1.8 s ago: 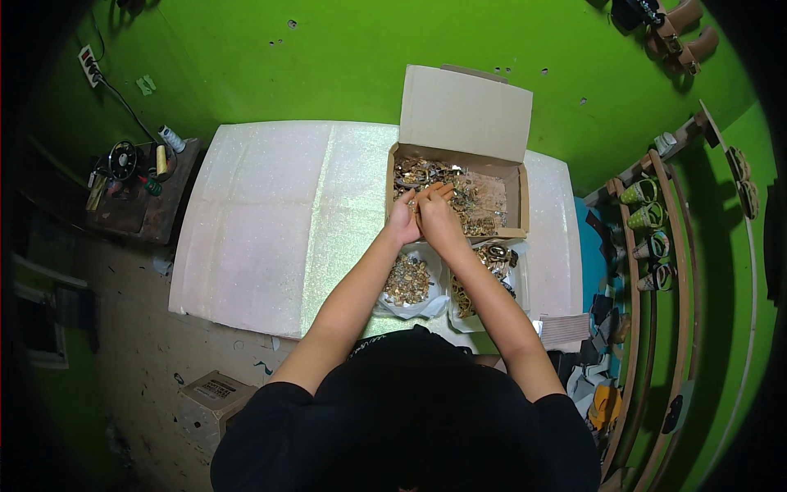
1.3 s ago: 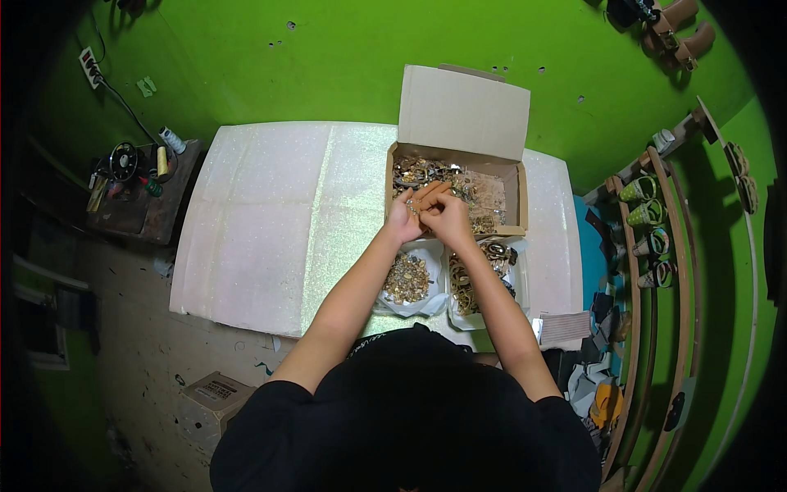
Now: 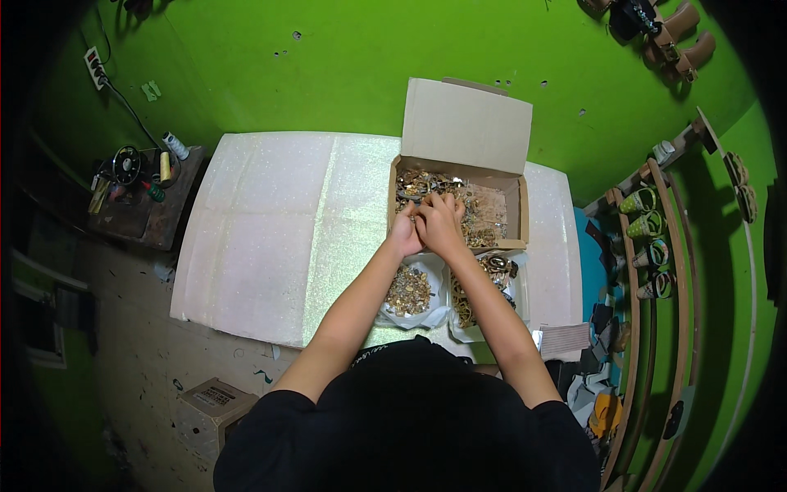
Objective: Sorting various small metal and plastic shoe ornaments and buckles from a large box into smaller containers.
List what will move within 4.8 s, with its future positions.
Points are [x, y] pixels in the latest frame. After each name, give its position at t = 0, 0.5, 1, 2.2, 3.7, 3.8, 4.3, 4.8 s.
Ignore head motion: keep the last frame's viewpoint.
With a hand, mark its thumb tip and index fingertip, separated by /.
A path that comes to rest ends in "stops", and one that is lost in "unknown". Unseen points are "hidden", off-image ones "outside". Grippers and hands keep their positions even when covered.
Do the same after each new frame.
right hand: [420, 219]/[420, 211] [417, 219]/[421, 215] [421, 218]/[425, 213] [431, 222]/[430, 212] [450, 211]/[453, 204] [452, 209]/[454, 204] stops

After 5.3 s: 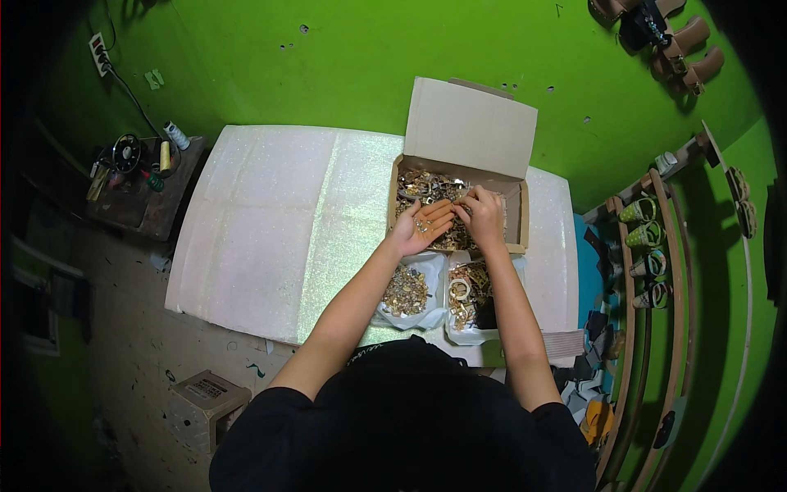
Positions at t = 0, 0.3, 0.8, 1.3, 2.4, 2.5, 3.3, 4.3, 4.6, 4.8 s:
right hand: [457, 208]/[461, 203] [457, 208]/[459, 204] [460, 206]/[464, 202] [453, 206]/[457, 203] [441, 212]/[443, 205] [441, 211]/[442, 204] [442, 209]/[445, 202] [440, 230]/[439, 221] [435, 226]/[433, 217] [435, 222]/[437, 216]

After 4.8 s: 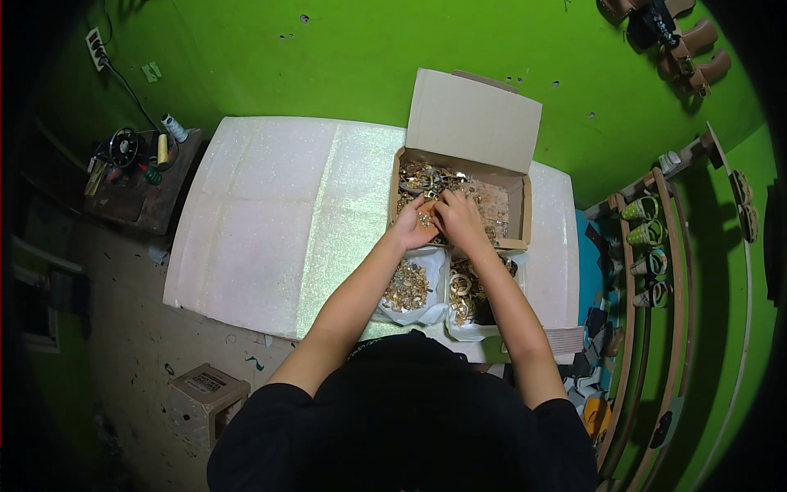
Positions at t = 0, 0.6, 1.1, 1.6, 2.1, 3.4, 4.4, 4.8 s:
right hand: [437, 216]/[439, 210] [440, 223]/[441, 220] [434, 244]/[435, 237] [425, 222]/[426, 210] [427, 221]/[429, 213] [430, 264]/[433, 261] [426, 220]/[427, 213] [425, 216]/[427, 211]

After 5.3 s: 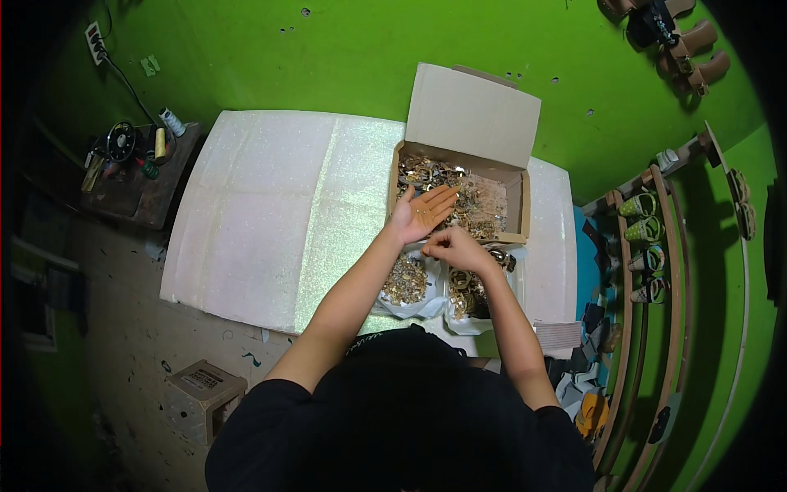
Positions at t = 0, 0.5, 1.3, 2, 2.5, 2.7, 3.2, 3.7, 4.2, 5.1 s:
left hand: [410, 182]/[447, 186] [411, 184]/[445, 188] [425, 189]/[440, 193] [417, 184]/[445, 190] [415, 183]/[444, 189] [415, 183]/[444, 189] [415, 182]/[450, 191] [412, 181]/[450, 190] [414, 182]/[448, 191] [432, 193]/[442, 192]
right hand: [428, 253]/[429, 252] [429, 210]/[433, 203] [443, 194]/[445, 190] [436, 212]/[439, 203] [436, 205]/[440, 196] [435, 207]/[438, 199] [440, 207]/[445, 200] [440, 229]/[441, 220] [437, 210]/[438, 204] [445, 196]/[447, 192]

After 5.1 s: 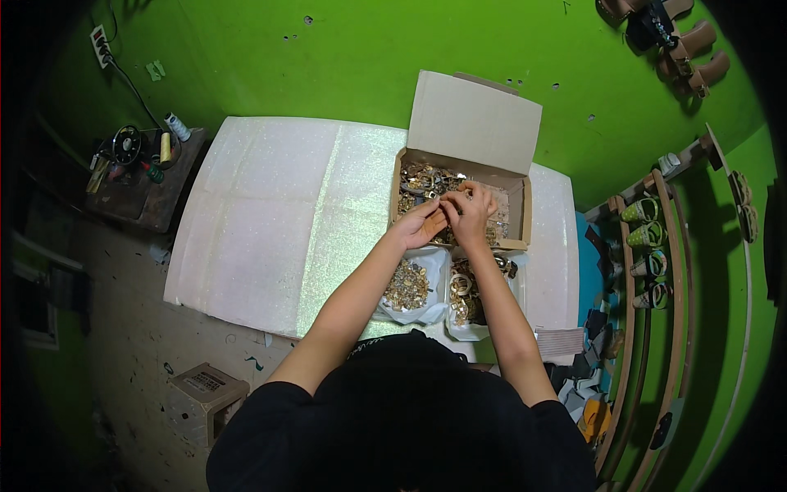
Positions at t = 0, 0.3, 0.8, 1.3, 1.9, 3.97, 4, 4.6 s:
left hand: [434, 200]/[444, 199] [435, 198]/[445, 198] [433, 196]/[446, 197] [433, 197]/[444, 200] [419, 190]/[453, 199] [433, 195]/[435, 186] [434, 194]/[434, 184] [428, 192]/[426, 192]
right hand: [446, 202]/[449, 198] [447, 201]/[450, 197] [445, 203]/[450, 198] [451, 210]/[453, 203] [443, 241]/[446, 231] [477, 225]/[487, 222] [477, 224]/[489, 222] [451, 218]/[461, 228]

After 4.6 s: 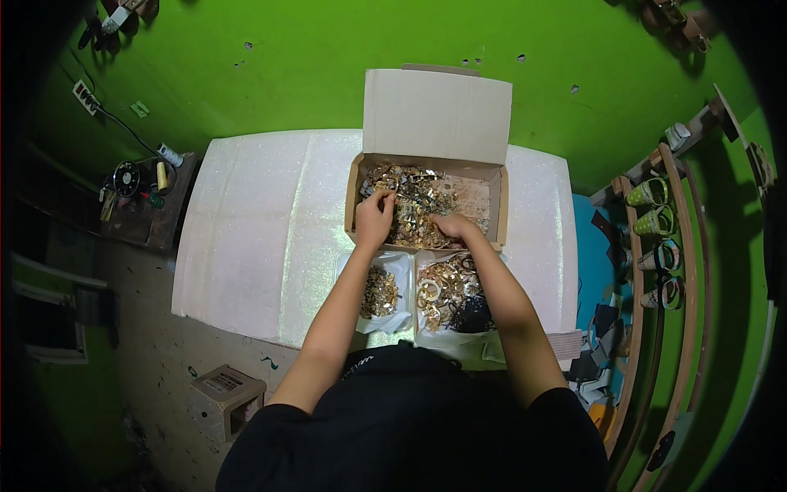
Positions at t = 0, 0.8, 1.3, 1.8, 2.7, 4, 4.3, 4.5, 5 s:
handful of gold buckles and ornaments: hidden hidden [418, 207] [405, 210] [383, 209] stops
left hand: [391, 196]/[391, 194] [405, 202]/[406, 203] [404, 191]/[422, 191] [398, 195]/[415, 189] [376, 198]/[389, 186] stops
right hand: [427, 217]/[444, 226] [433, 207]/[434, 212] [409, 184]/[408, 196] [413, 180]/[408, 184] [441, 196]/[453, 194] [445, 213]/[444, 199] [448, 202]/[448, 186] [459, 200]/[458, 191] [454, 223]/[462, 218]

